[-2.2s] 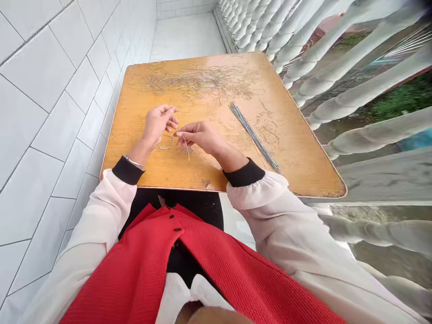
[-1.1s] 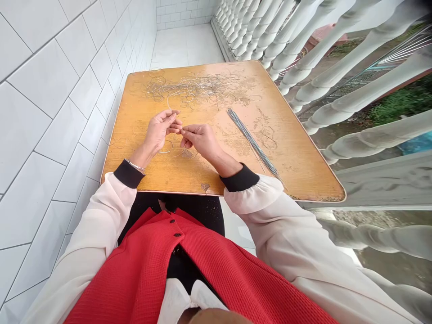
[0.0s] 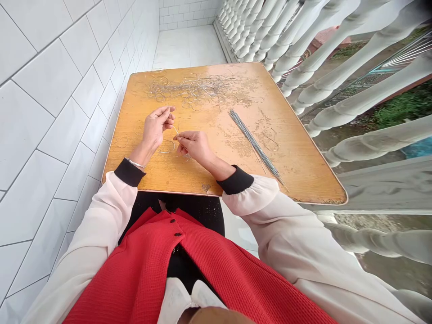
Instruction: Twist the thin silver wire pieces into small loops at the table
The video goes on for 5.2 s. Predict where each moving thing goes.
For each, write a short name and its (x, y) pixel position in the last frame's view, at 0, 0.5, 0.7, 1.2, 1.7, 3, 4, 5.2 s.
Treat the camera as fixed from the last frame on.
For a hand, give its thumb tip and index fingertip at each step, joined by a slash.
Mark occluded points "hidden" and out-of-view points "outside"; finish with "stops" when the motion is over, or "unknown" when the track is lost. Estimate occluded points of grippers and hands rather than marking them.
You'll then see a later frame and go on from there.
thin silver wire piece: (175, 130) (174, 129) (176, 132) (175, 130) (176, 130) (180, 124) (182, 125) (191, 140)
left hand: (172, 106)/(175, 109) (167, 105)/(172, 107) (177, 110)/(179, 117) (171, 107)/(175, 114) (167, 106)/(170, 113) (178, 111)/(177, 117) (182, 123)/(179, 129) (189, 137)/(184, 143)
right hand: (177, 139)/(171, 142) (173, 138)/(171, 141) (174, 137)/(175, 141) (179, 139)/(178, 140) (187, 136)/(178, 138) (188, 131)/(185, 132) (186, 122)/(188, 127) (209, 94)/(202, 103)

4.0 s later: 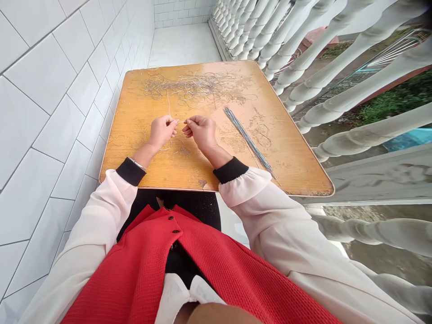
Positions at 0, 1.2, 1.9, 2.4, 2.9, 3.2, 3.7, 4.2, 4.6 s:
thin silver wire piece: (178, 122) (188, 137) (182, 132) (186, 133) (195, 142) (193, 145) (195, 145) (189, 144) (179, 133)
left hand: (178, 120)/(175, 127) (185, 135)/(181, 141) (179, 130)/(175, 138) (183, 127)/(182, 135) (199, 142)/(191, 150) (195, 146)/(189, 153) (197, 147)/(196, 150) (194, 135)/(196, 135) (179, 122)/(180, 124)
right hand: (182, 120)/(184, 125) (204, 91)/(198, 101) (184, 120)/(186, 105) (201, 96)/(199, 106) (201, 99)/(203, 109) (208, 96)/(206, 108) (207, 93)/(206, 107) (194, 103)/(197, 114) (205, 92)/(199, 104)

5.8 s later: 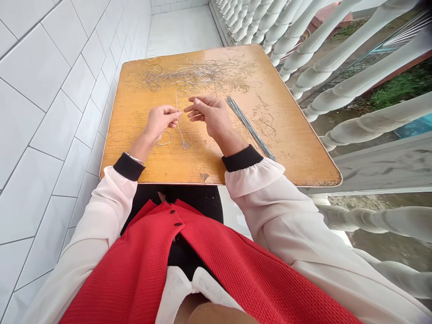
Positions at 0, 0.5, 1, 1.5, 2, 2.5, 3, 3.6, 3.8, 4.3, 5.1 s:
thin silver wire piece: (178, 121) (171, 116) (172, 118) (172, 119) (171, 120) (174, 118) (173, 120) (170, 107) (176, 122) (175, 124) (179, 118)
left hand: (183, 112)/(180, 115) (172, 111)/(171, 110) (170, 114)/(172, 112) (171, 115)/(173, 112) (173, 115)/(171, 114) (173, 119)/(172, 113) (173, 118)/(171, 115) (171, 101)/(168, 101) (174, 115)/(173, 114) (174, 118)/(173, 117) (174, 117)/(175, 119)
right hand: (189, 97)/(188, 103) (173, 127)/(174, 130) (181, 124)/(176, 127) (177, 124)/(173, 127) (169, 127)/(172, 132) (169, 124)/(172, 130) (171, 126)/(172, 131) (181, 103)/(182, 117) (177, 127)/(177, 125) (179, 129)/(176, 132) (189, 115)/(186, 121)

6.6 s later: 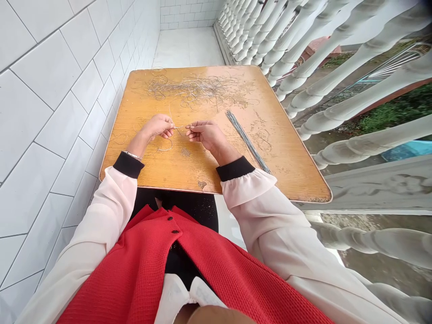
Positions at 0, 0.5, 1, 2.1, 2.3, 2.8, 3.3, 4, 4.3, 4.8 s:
thin silver wire piece: (179, 131) (179, 130) (178, 129) (192, 132) (191, 134) (178, 129) (183, 131) (189, 136) (190, 139) (192, 135)
left hand: (172, 127)/(173, 130) (173, 123)/(176, 128) (174, 117)/(176, 126) (188, 136)/(186, 137) (188, 138)/(185, 142) (177, 118)/(177, 124) (178, 122)/(179, 125) (185, 129)/(185, 132) (186, 129)/(188, 132) (187, 132)/(188, 135)
right hand: (190, 131)/(187, 129) (191, 127)/(187, 124) (186, 130)/(185, 127) (195, 117)/(194, 123) (192, 120)/(191, 127) (181, 131)/(181, 135) (195, 106)/(195, 118) (195, 112)/(195, 117) (198, 113)/(197, 117) (200, 114)/(198, 119)

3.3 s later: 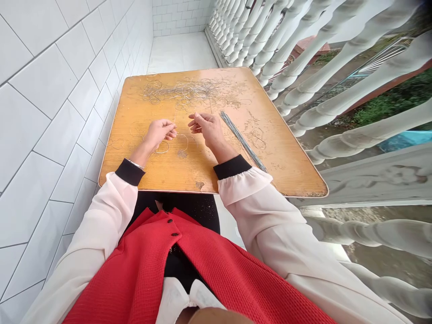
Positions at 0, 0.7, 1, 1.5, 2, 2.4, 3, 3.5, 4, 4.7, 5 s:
thin silver wire piece: (178, 134) (184, 139) (185, 141) (187, 138) (189, 139) (187, 136) (188, 136) (186, 136) (176, 131) (173, 131) (171, 131)
left hand: (173, 125)/(174, 128) (180, 132)/(181, 135) (181, 132)/(183, 135) (182, 135)/(183, 137) (184, 134)/(186, 136) (181, 131)/(183, 134) (182, 134)/(185, 136) (180, 128)/(183, 131) (172, 120)/(173, 124) (168, 122)/(169, 120) (166, 115)/(167, 119)
right hand: (188, 109)/(189, 121) (189, 115)/(189, 120) (192, 116)/(191, 120) (193, 117)/(192, 122) (196, 113)/(192, 119) (197, 113)/(192, 120) (194, 114)/(189, 116) (194, 112)/(191, 107) (178, 130)/(181, 135) (175, 128)/(179, 134) (178, 129)/(176, 133)

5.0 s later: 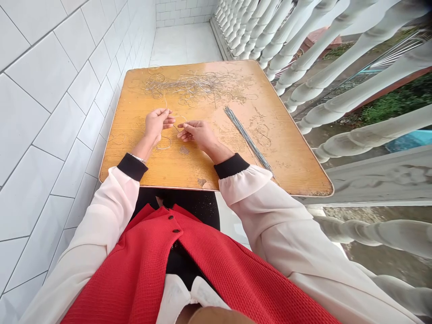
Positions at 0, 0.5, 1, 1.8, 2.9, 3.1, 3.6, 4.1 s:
thin silver wire piece: (173, 126) (174, 127) (182, 124) (178, 124) (176, 125) (175, 126) (175, 128) (172, 125)
left hand: (169, 109)/(170, 113) (171, 110)/(173, 115) (180, 123)/(180, 116) (175, 118)/(175, 116) (174, 119)/(178, 119) (175, 116)/(179, 122) (170, 119)/(175, 121) (165, 106)/(169, 111)

